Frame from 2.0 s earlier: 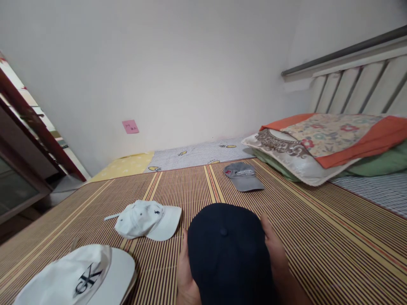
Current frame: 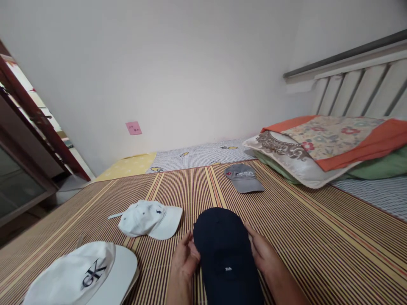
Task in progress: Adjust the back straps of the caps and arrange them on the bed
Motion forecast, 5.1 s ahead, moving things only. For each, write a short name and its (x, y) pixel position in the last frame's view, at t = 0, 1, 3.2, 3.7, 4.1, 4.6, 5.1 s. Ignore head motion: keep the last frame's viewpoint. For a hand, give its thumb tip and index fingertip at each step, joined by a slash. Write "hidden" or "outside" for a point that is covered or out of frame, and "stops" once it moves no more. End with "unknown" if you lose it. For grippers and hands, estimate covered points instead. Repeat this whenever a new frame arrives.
navy baseball cap: (226, 257) (229, 254) (208, 215) (207, 179) (212, 181) stops
left hand: (194, 230)/(197, 226) (198, 233)/(201, 231) (204, 254)/(196, 241) (203, 195)/(204, 194) (205, 190)/(207, 190) (208, 190)/(210, 192) (210, 202)/(212, 203)
right hand: (240, 219)/(231, 221) (246, 216)/(239, 218) unknown

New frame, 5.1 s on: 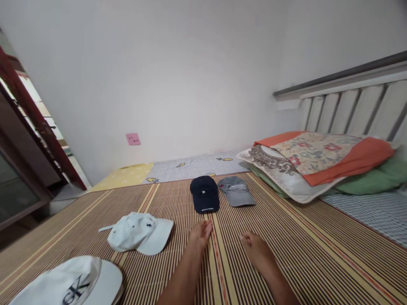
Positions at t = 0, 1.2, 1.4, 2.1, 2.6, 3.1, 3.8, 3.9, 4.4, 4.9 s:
pale blue polo cap: (139, 233) (136, 236) (146, 231) (235, 253) (214, 259) (211, 268) (210, 271) (211, 272) (203, 273) (203, 259)
left hand: (202, 216)/(204, 216) (157, 248)/(154, 239) (164, 246)/(159, 234) outside/(237, 283) (183, 252)/(186, 241) unknown
right hand: (243, 236)/(242, 244) (239, 241)/(239, 243) (237, 239)/(236, 243) (252, 225)/(236, 223) (235, 247)/(227, 240) (223, 248)/(225, 257) (229, 259)/(216, 252) (230, 260)/(217, 252) (231, 296)/(211, 276) outside

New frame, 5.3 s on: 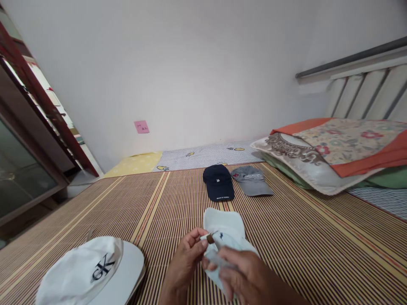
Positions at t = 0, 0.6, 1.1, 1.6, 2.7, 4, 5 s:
pale blue polo cap: (228, 242) (233, 246) (233, 243) (234, 242) (234, 238) (235, 249) (235, 250)
left hand: (208, 239)/(207, 240) (210, 245)/(212, 250) (210, 246)/(212, 252) (213, 246)/(214, 256) (224, 252)/(219, 255) (224, 251)/(218, 256) (230, 254)/(221, 256)
right hand: (212, 270)/(213, 280) (228, 238)/(229, 244) (225, 242)/(226, 247) (230, 253)/(229, 256) (225, 252)/(225, 253) (234, 247)/(232, 251) (233, 255)/(236, 258)

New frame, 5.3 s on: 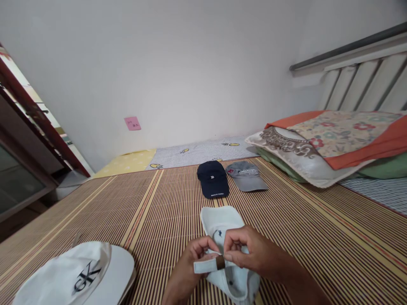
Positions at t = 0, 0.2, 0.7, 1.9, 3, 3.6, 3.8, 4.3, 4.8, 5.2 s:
left hand: (222, 252)/(215, 259) (221, 251)/(215, 259) (209, 242)/(208, 254) (188, 230)/(201, 235) (221, 273)/(214, 264) (219, 273)/(213, 263) (219, 269)/(214, 264) (217, 258)/(214, 258) (218, 265)/(217, 257) (214, 249)/(213, 257)
right hand: (226, 257)/(229, 261) (225, 255)/(228, 260) (238, 255)/(238, 260) (230, 256)/(229, 259) (242, 262)/(240, 257) (242, 261)/(240, 256) (241, 261)/(240, 256) (242, 260)/(241, 256) (242, 254)/(242, 251) (242, 256)/(240, 253)

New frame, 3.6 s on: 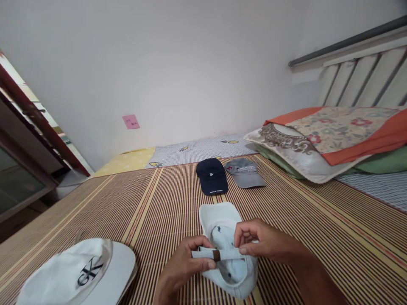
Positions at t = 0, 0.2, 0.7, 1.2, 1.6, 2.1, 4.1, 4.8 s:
left hand: (217, 266)/(212, 257) (217, 262)/(212, 257) (215, 252)/(213, 252) (217, 258)/(215, 251) (212, 244)/(211, 251) (204, 239)/(201, 248) unknown
right hand: (239, 254)/(238, 250) (239, 254)/(238, 250) (240, 253)/(239, 249) (239, 248)/(239, 245) (240, 250)/(238, 247) (237, 268)/(231, 258) unknown

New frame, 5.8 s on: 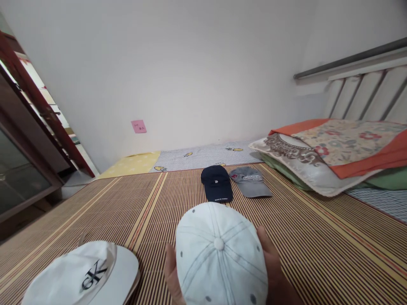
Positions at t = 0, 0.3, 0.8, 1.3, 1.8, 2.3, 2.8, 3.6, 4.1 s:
pale blue polo cap: (221, 256) (220, 255) (212, 256) (216, 256) (219, 259) (227, 256) (245, 251) (261, 244) (278, 235)
left hand: (174, 241)/(192, 229) (177, 231)/(201, 220) unknown
right hand: (252, 222)/(224, 223) (247, 213)/(225, 211) (235, 214)/(217, 215) (244, 212)/(223, 212) (244, 213)/(222, 215) (252, 211)/(229, 213) (271, 206)/(252, 205) (291, 203)/(274, 201) (327, 199)/(302, 190)

